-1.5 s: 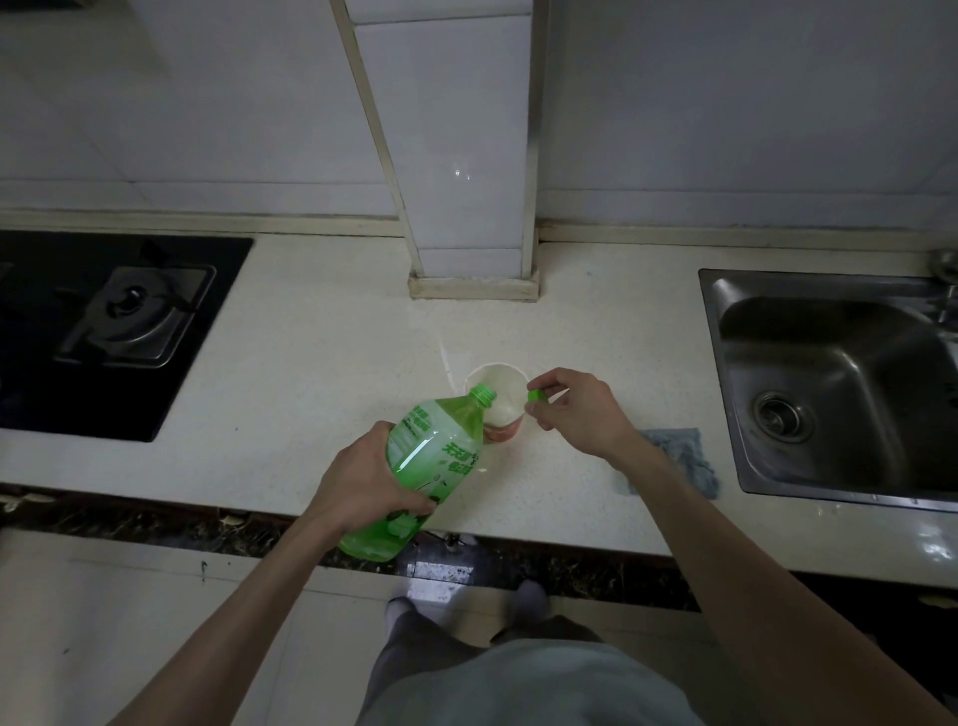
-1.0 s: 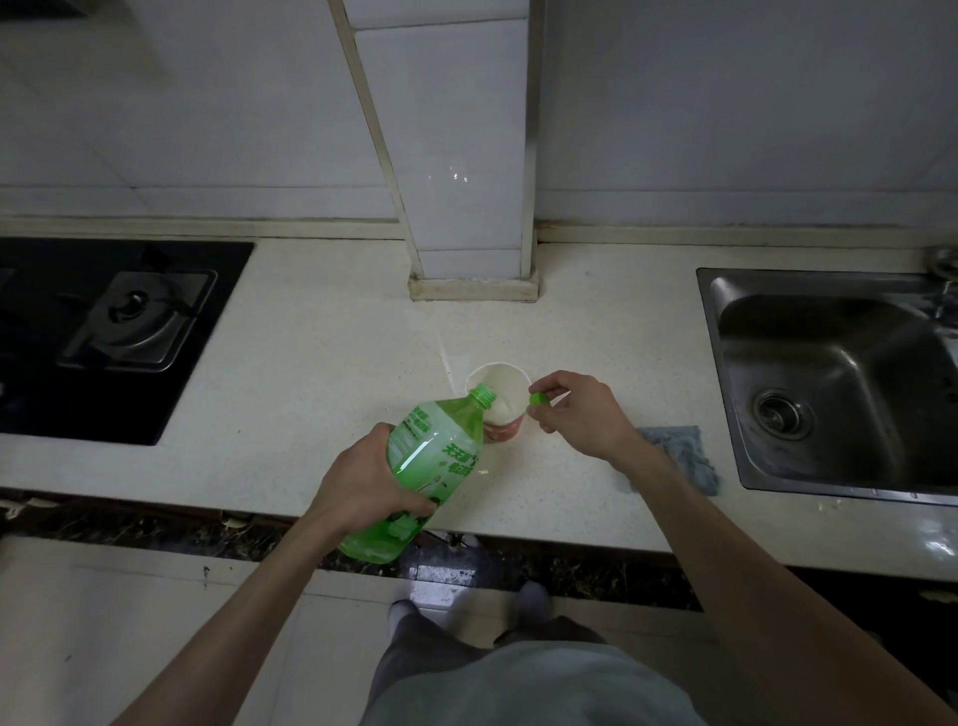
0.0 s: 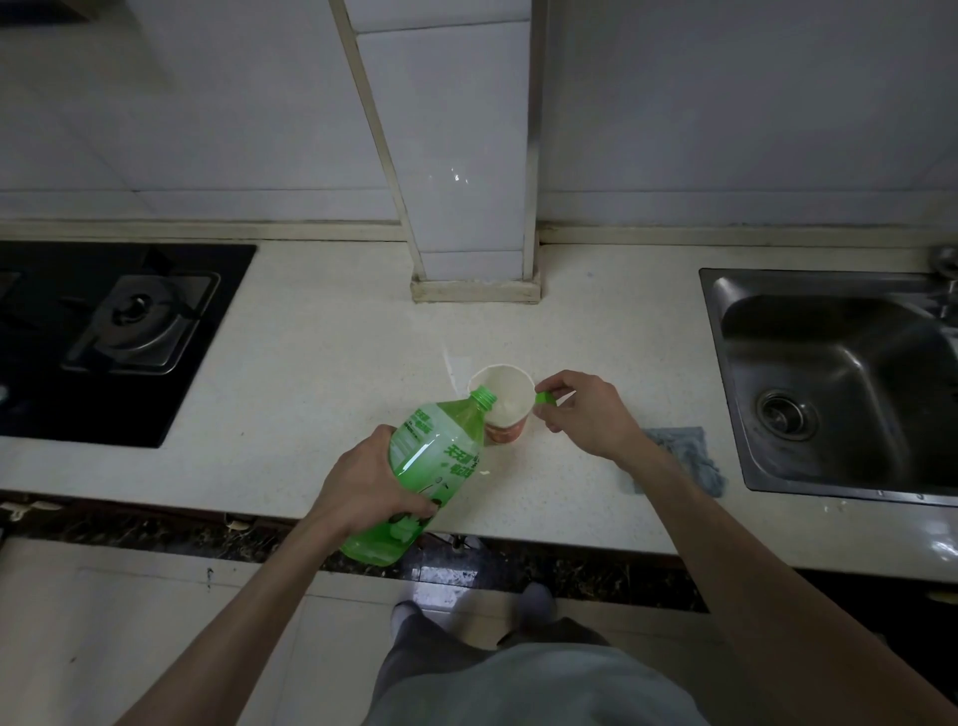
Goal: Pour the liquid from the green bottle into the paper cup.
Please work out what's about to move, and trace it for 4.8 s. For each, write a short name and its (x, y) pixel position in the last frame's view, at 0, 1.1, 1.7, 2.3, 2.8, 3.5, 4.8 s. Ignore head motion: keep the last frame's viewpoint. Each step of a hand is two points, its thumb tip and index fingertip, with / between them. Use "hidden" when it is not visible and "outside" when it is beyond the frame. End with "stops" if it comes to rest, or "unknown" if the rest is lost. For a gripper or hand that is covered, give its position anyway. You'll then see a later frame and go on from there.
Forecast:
green plastic bottle: (422, 473) (425, 468) (423, 465) (418, 465) (421, 466) (425, 427) (292, 441)
green bottle cap: (543, 398) (544, 393) (544, 393) (539, 392) (536, 389) (491, 339) (321, 355)
left hand: (438, 509)/(408, 446) (438, 505)/(410, 444) (435, 504)/(409, 441) (429, 504)/(402, 443) (431, 505)/(403, 441) (441, 475)/(406, 401) (301, 494)/(270, 410)
right hand: (536, 405)/(538, 389) (538, 401)/(539, 386) (536, 400)/(536, 385) (533, 399)/(534, 385) (528, 396)/(529, 381) (493, 339)/(488, 325) (317, 363)/(329, 353)

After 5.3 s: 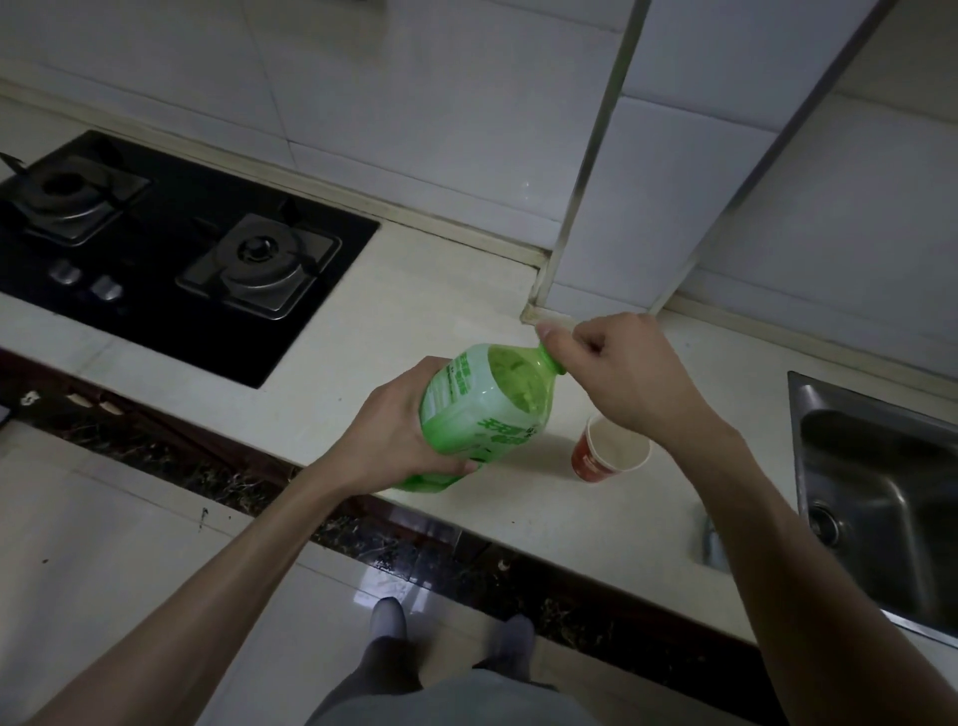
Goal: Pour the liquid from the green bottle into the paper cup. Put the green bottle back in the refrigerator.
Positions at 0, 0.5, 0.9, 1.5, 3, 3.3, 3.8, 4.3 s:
green plastic bottle: (476, 412) (482, 419) (483, 405) (479, 388) (450, 333) (356, 445) outside outside
green bottle cap: (555, 356) (588, 355) (584, 340) (584, 318) (469, 199) (333, 298) outside outside
left hand: (476, 467)/(466, 378) (465, 473)/(487, 387) (466, 458)/(486, 375) (457, 440)/(487, 362) (493, 388)/(407, 313) (424, 487)/(304, 434) (109, 679)/outside outside
right hand: (541, 323)/(598, 369) (558, 319)/(596, 368) (551, 314)/(603, 362) (566, 280)/(610, 345) (527, 308)/(509, 283) (444, 412)/(406, 371) (81, 592)/(8, 556) outside

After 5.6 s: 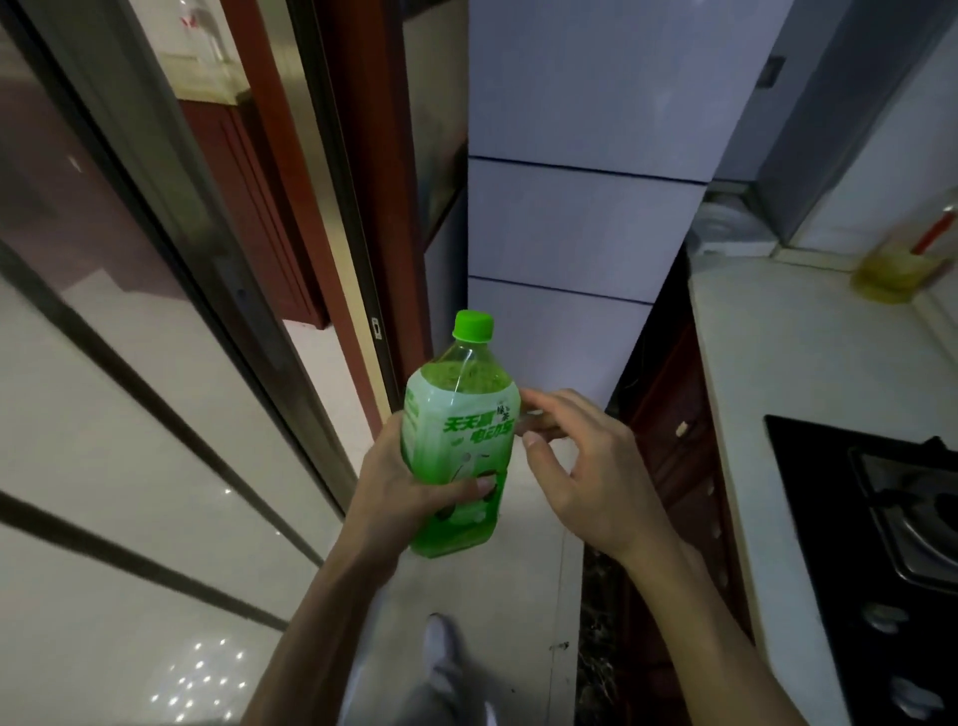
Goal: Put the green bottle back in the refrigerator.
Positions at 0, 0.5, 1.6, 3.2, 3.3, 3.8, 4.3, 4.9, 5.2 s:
green plastic bottle: (460, 442) (421, 292) (469, 175) (446, 176) (445, 181) (458, 196) (518, 195) (562, 190) (583, 172)
green bottle cap: (473, 325) (434, 208) (465, 119) (430, 115) (428, 120) (462, 130) (529, 120) (579, 118) (604, 102)
pale lavender refrigerator door: (614, 82) (614, 82) (614, 82) (568, 79) (578, 87) (661, 89) (781, 90) (811, 132) (852, 145)
left hand: (492, 493)/(445, 428) (439, 320)/(410, 289) (491, 182)/(454, 179) (474, 184)/(431, 179) (474, 192)/(433, 187) (477, 217)/(448, 194) (532, 219)/(508, 192) (579, 217)/(550, 187) (592, 200)/(571, 170)
right hand: (532, 429)/(516, 386) (474, 274)/(461, 249) (497, 146)/(498, 160) (467, 134)/(460, 131) (474, 170)/(464, 169) (532, 210)/(531, 215) (557, 189)/(561, 188) (617, 164)/(621, 179) (632, 157)/(634, 154)

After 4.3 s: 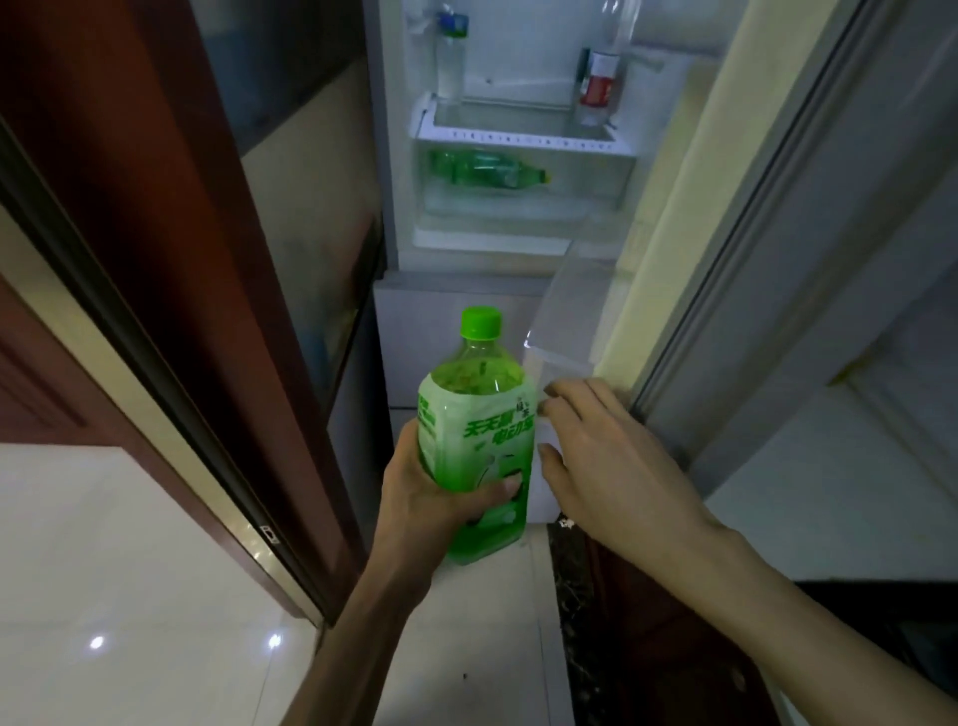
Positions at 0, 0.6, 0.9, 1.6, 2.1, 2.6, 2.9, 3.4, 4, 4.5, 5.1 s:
green plastic bottle: (479, 442) (554, 420) (570, 373) (498, 205) (513, 107) (533, 39) (531, 29) (528, 39) (531, 60) (528, 60) (522, 44)
green bottle cap: (481, 322) (589, 311) (602, 264) (514, 91) outside outside outside outside outside outside hidden
pale lavender refrigerator door: (763, 225) (793, 259) (827, 266) (822, 130) stops
left hand: (513, 494)/(460, 430) (582, 470)/(523, 412) (589, 427)/(544, 370) (516, 254)/(489, 212) (540, 150)/(504, 118) (547, 94)/(530, 47) (546, 78)/(530, 38) (542, 82)/(520, 44) (544, 91)/(523, 61) (544, 85)/(518, 64) (531, 72)/(498, 55)
right hand: (548, 448)/(549, 434) (627, 389)/(631, 400) (641, 367)/(634, 351) (581, 193)/(578, 194) (571, 88)/(563, 95) (575, 35)/(568, 21) (570, 27)/(566, 16) (565, 36)/(558, 32) (564, 48)/(556, 42) (558, 52)/(553, 41) (535, 63)/(541, 46)

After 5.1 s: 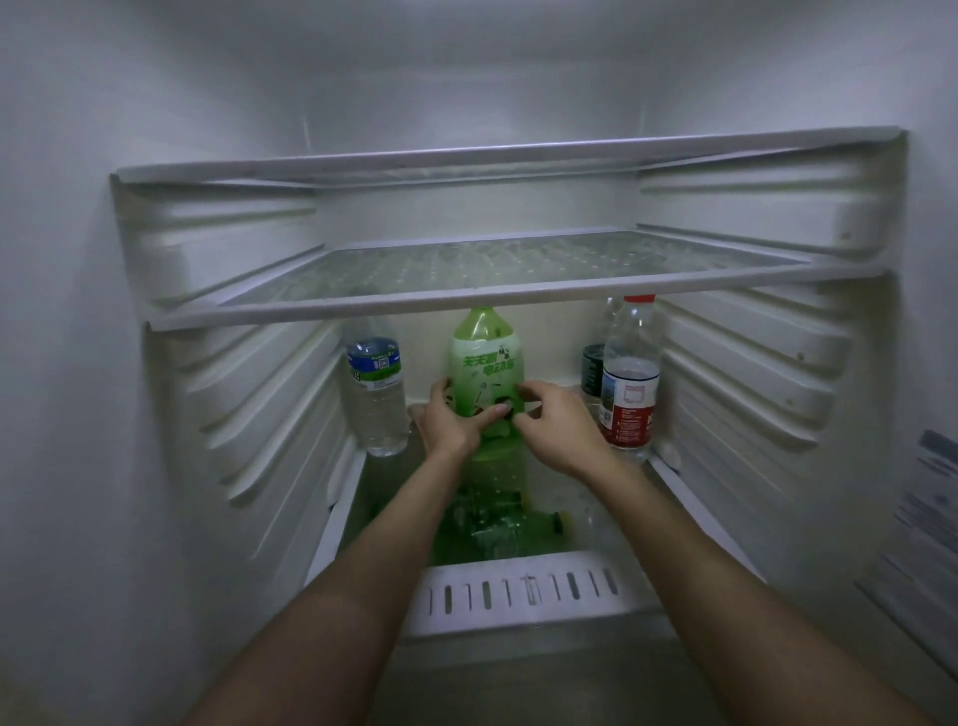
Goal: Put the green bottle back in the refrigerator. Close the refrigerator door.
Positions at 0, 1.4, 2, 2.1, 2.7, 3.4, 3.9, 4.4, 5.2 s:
pale lavender refrigerator door: outside outside outside outside outside outside outside outside (707, 663)
left hand: (509, 407)/(453, 379) (530, 563)/(530, 568) outside outside unknown
right hand: (514, 409)/(519, 372) (677, 646)/(659, 636) outside outside unknown

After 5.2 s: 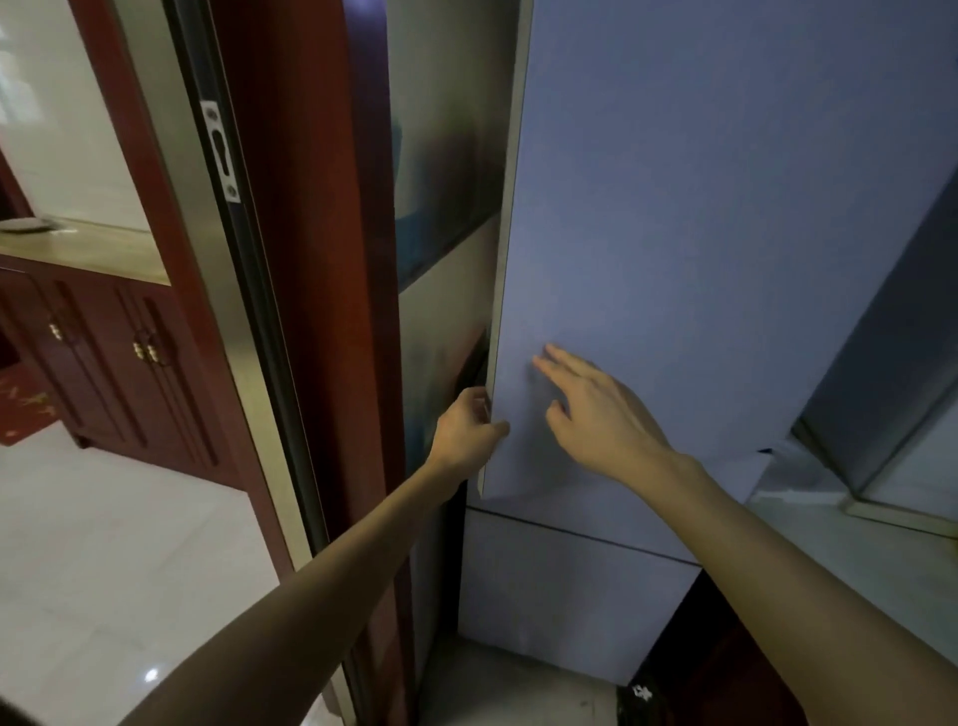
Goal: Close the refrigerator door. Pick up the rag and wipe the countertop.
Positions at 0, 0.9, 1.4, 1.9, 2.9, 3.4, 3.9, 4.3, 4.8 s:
pale lavender refrigerator door: (696, 240) (653, 248) (652, 257) (687, 241) (687, 241) (687, 241) hidden hidden hidden
left hand: (504, 426)/(490, 395) (509, 349)/(492, 325) (514, 352)/(493, 323) (578, 380)/(574, 369) outside unknown
right hand: (555, 398)/(538, 346) (547, 344)/(536, 307) (561, 365)/(547, 335) (664, 386)/(660, 390) outside unknown

